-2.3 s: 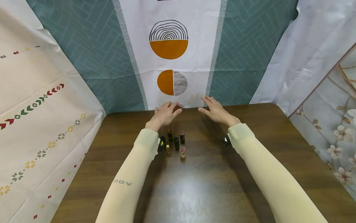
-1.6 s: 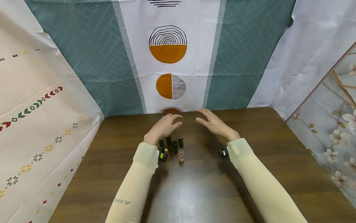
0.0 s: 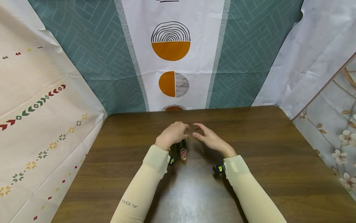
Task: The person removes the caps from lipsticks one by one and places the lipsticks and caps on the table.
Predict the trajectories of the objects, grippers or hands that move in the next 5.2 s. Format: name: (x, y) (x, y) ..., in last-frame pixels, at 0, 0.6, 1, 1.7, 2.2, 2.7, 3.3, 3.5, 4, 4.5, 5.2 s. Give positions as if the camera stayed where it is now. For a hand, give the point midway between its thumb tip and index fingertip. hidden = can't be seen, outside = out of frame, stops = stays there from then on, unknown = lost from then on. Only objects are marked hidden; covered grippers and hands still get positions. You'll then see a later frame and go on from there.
black lipstick tube with red tip: (184, 143) (184, 143) (184, 141) (189, 135) (195, 127) (205, 122) (206, 121) stops
smoky translucent lipstick cap: hidden hidden (184, 135) (187, 130) (193, 124) (198, 122) (199, 120) stops
left hand: (188, 133) (186, 136) (184, 133) (188, 129) (191, 122) (196, 123) (197, 121) stops
right hand: (191, 129) (188, 134) (187, 133) (186, 134) (192, 126) (201, 121) (202, 121) (202, 120) stops

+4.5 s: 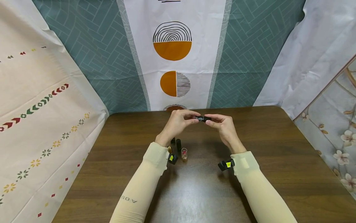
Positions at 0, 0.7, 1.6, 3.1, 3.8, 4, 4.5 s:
black lipstick tube with red tip: (207, 119) (208, 119) (209, 118) (214, 116) (218, 114) (219, 114) (225, 117)
smoky translucent lipstick cap: (200, 118) (201, 119) (202, 119) (199, 117) (202, 119) (206, 117) (213, 117)
left hand: (198, 119) (199, 119) (200, 119) (198, 117) (204, 114) (207, 112) (216, 116)
right hand: (204, 118) (205, 119) (206, 118) (216, 117) (217, 115) (218, 116) (224, 119)

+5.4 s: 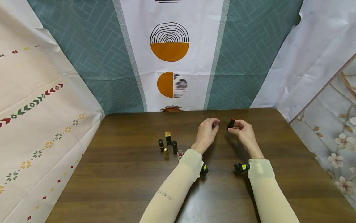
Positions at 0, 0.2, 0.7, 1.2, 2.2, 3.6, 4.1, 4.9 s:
black lipstick tube with red tip: (231, 125) (231, 126) (233, 131) (232, 135) stops
smoky translucent lipstick cap: (215, 125) (217, 127) (222, 131) (224, 133) (223, 136) stops
left hand: (218, 124) (220, 126) (224, 132) (226, 135) (225, 126) (193, 128) (186, 130) (183, 142)
right hand: (229, 126) (229, 128) (231, 132) (230, 136) (232, 123) (211, 127) (200, 134) (190, 145)

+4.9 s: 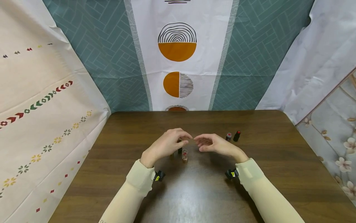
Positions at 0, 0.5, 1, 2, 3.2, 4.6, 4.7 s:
rose-gold lipstick tube: (185, 159) (185, 159) (185, 159) (189, 155) (192, 143) (201, 132) (201, 132)
clear lipstick cap: (185, 153) (185, 153) (185, 153) (187, 150) (187, 141) (195, 132) (195, 132)
left hand: (188, 141) (189, 148) (188, 155) (186, 150) (185, 140) (191, 132) (191, 132)
right hand: (195, 144) (193, 150) (190, 153) (187, 154) (189, 143) (198, 131) (198, 131)

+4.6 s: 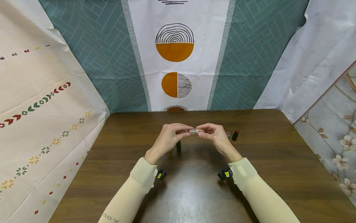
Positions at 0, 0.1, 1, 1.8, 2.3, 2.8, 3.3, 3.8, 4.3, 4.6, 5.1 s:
rose-gold lipstick tube: (200, 131) (200, 131) (203, 127) (206, 125) (214, 120) (221, 114) (223, 114) (226, 117) (229, 121) (228, 124) (226, 126)
clear lipstick cap: (193, 131) (193, 131) (190, 127) (194, 131) (202, 130) (207, 126) (210, 124) (214, 122) (220, 124) stops
left hand: (190, 132) (189, 131) (187, 127) (192, 127) (201, 125) (207, 121) (212, 118) (216, 119) (222, 125) (221, 126) (220, 128)
right hand: (196, 131) (197, 130) (204, 128) (206, 127) (213, 121) (218, 116) (220, 116) (223, 120) (226, 124) (225, 127) (224, 130)

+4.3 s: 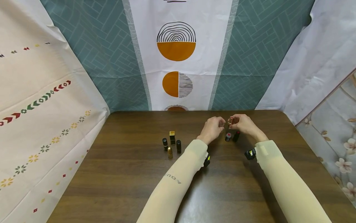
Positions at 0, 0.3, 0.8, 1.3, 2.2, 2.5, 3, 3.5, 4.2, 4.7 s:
rose-gold lipstick tube: (230, 122) (229, 125) (227, 127) stops
left hand: (223, 125) (223, 127) (221, 128) (222, 129) (222, 124) (220, 124) (209, 126) (198, 131) (189, 134) (184, 136)
right hand: (227, 125) (227, 128) (225, 131) (226, 132) (225, 121) (224, 115) (218, 116) (209, 122) (202, 128) (196, 132)

